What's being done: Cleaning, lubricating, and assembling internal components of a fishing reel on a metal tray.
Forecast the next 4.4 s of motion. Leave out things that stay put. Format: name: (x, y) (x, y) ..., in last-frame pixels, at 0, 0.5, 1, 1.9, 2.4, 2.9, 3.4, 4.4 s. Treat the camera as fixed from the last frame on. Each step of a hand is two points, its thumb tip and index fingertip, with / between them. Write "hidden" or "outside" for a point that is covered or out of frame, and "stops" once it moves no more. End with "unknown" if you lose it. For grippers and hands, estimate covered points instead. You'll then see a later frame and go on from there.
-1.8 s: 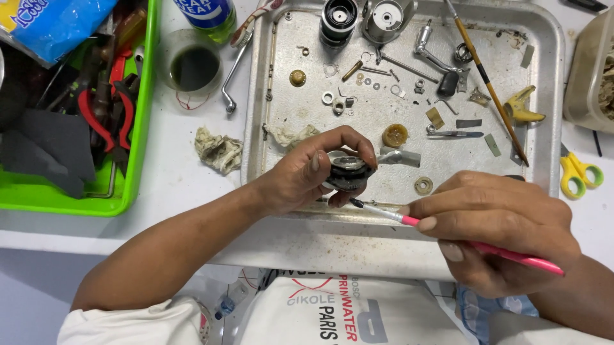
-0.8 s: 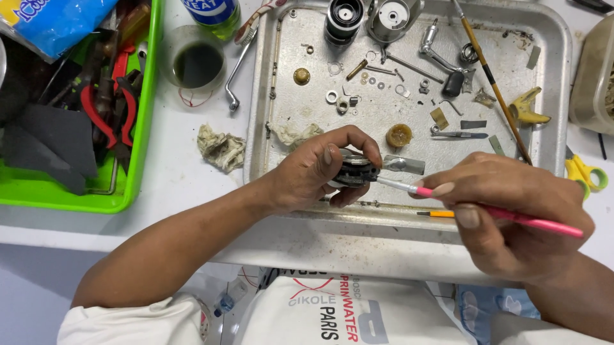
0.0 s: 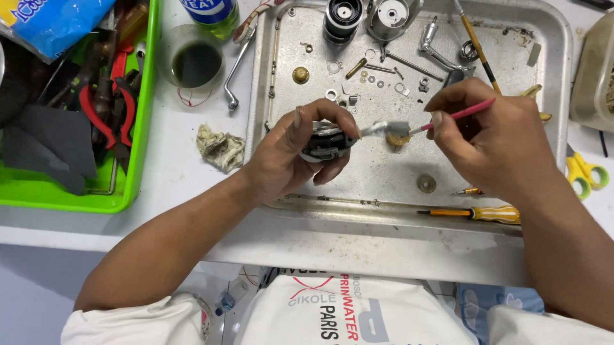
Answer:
silver fishing reel body: (329, 142) (352, 158) (357, 164) (369, 171) (365, 161) (360, 171) (362, 170) (357, 147)
pink-handled brush: (446, 119) (437, 119) (515, 146) (511, 173) (510, 195) (509, 198) (506, 194) (499, 121)
left hand: (305, 118)/(351, 136) (367, 220)/(371, 154) (377, 226)/(385, 194) (377, 225)/(390, 197) (371, 220)/(377, 176) (364, 216)/(368, 154) (367, 212)/(377, 153) (359, 179)/(374, 128)
right hand: (438, 116)/(434, 108) (424, 121)/(422, 115) (525, 134)/(505, 125) (502, 173)/(480, 171) (504, 193)/(479, 184) (505, 192)/(476, 187) (500, 188)/(478, 183) (475, 136)/(456, 124)

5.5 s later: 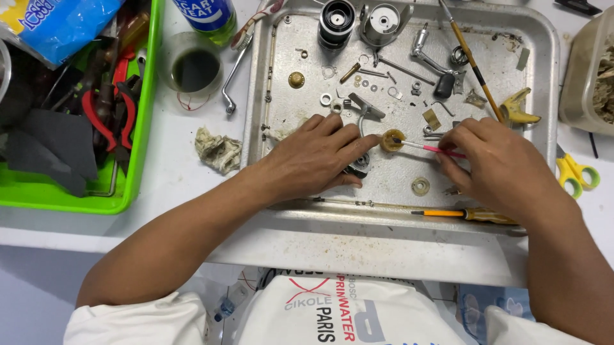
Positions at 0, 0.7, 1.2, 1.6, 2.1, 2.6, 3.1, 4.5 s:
crumpled stained tissue: (280, 134) (321, 143) (334, 129) (341, 125) (326, 142) (332, 134) (334, 146) (303, 124)
left hand: (362, 184)/(375, 138) (304, 141)/(310, 130) (316, 123)/(316, 121) (316, 120)/(329, 113) (313, 132)/(321, 134) (321, 128)/(326, 125) (322, 134)/(335, 124) (304, 120)/(324, 117)
right hand: (437, 160)/(449, 149) (400, 147)/(409, 124) (320, 142)/(324, 105) (325, 132)/(327, 92) (331, 134)/(331, 110) (342, 124)/(332, 113) (338, 133)/(338, 134) (431, 37)/(442, 22)

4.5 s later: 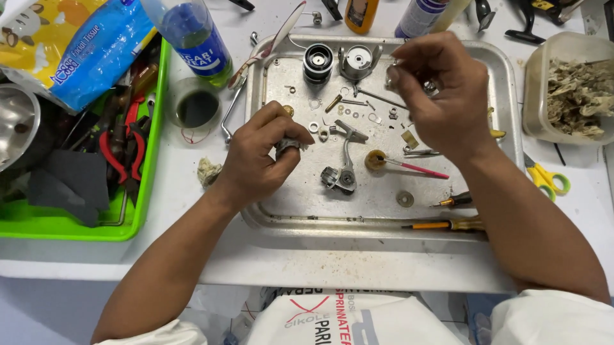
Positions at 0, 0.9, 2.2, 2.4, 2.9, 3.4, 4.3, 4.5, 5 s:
crumpled stained tissue: (290, 147) (294, 163) (321, 156) (322, 169) (321, 175) (288, 155) hidden hidden hidden
black and orange precision screwdriver: (459, 199) (465, 199) (357, 154) (350, 164) (361, 173) (395, 191) (386, 172) (377, 178) (373, 176)
tiny metal screw: hidden hidden hidden hidden hidden hidden (362, 194) (354, 201) (342, 181)
left hand: (293, 144)/(309, 140) (289, 173)/(301, 154) (334, 179)/(334, 135) (326, 168)/(328, 157) (331, 176)/(333, 166) (290, 163)/(298, 148) (345, 197)/(343, 178) (348, 202)/(351, 191) (341, 191)/(336, 182)
right hand: (394, 70)/(400, 58) (465, 210)/(460, 193) (361, 158)/(365, 148) (354, 167)/(357, 157) (353, 183)/(355, 167) (400, 205)/(387, 187) (368, 195)/(365, 193) (362, 201)/(357, 194) (373, 183)/(365, 170)

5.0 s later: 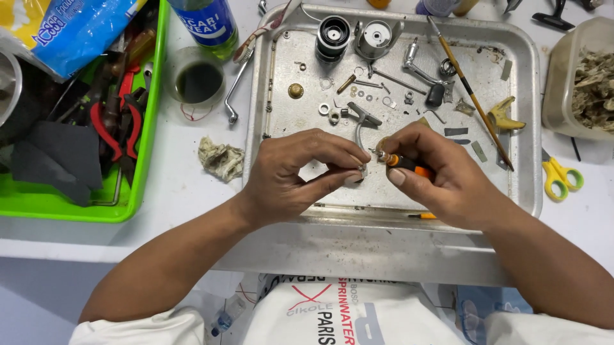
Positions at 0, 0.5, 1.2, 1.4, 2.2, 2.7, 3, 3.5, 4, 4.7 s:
black and orange precision screwdriver: (403, 164) (407, 184) (409, 182) (401, 181) (396, 182) (399, 184) (406, 175) (406, 176) (395, 185) (430, 162)
tiny metal screw: (364, 168) (361, 178) (366, 170) (361, 164) (359, 160) (358, 154) (358, 148) (360, 155) (368, 145) (379, 131)
left hand: (361, 178)/(357, 168) (363, 193)/(355, 178) (349, 163)/(359, 165) (348, 159)/(354, 158) (353, 163)/(356, 157) (353, 156)/(357, 150) (350, 154)/(359, 143) (355, 158)/(360, 151) (350, 153)/(358, 147) (347, 149)/(354, 142)
right hand: (391, 171)/(382, 157) (388, 190)/(387, 171) (396, 190)/(396, 164) (393, 187)/(392, 167) (394, 172)/(368, 162) (382, 172)/(366, 156) (384, 167)/(371, 149) (383, 174)/(369, 154) (381, 164)/(364, 149) (407, 151)/(392, 137)

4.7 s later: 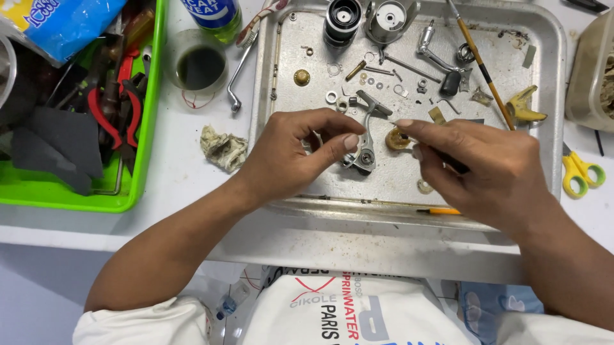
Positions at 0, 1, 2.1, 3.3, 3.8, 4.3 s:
black and orange precision screwdriver: (445, 157) (431, 172) (444, 146) (419, 172) (412, 179) (409, 180)
tiny metal screw: (391, 123) (374, 155) hidden hidden hidden hidden
left hand: (357, 141)/(364, 134) (365, 162)/(371, 154) (355, 183)/(366, 135) (355, 178)/(370, 142) stops
right hand: (420, 145)/(405, 129) (408, 174)/(384, 156) (424, 154)/(398, 142) (400, 181)/(382, 172) (404, 182)/(378, 175) (401, 177)/(381, 173)

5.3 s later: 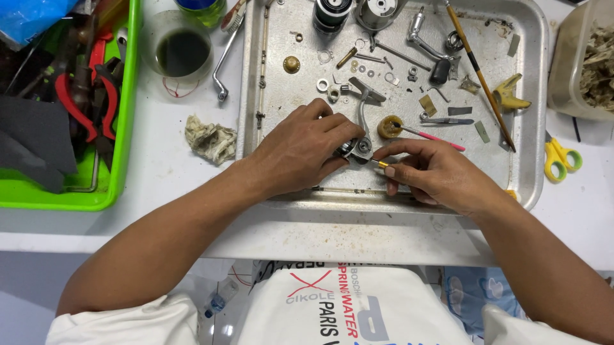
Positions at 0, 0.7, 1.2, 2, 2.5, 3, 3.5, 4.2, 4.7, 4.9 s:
left hand: (347, 165)/(361, 134) (347, 165)/(360, 134) (346, 165)/(360, 134) (346, 178)/(351, 164) (342, 184)/(350, 166) (344, 183)/(355, 160) (343, 178)/(357, 158) (341, 173)/(350, 161) (340, 178)/(353, 161) (339, 165)/(326, 160)
right hand: (391, 167)/(372, 161) (389, 169)/(370, 162) (387, 171)/(368, 163) (385, 175)/(386, 169) (388, 184)/(386, 168) (386, 180)/(385, 165) (384, 178)/(384, 163) (384, 173)/(384, 158) (385, 170)/(383, 159) (384, 168)/(382, 157)

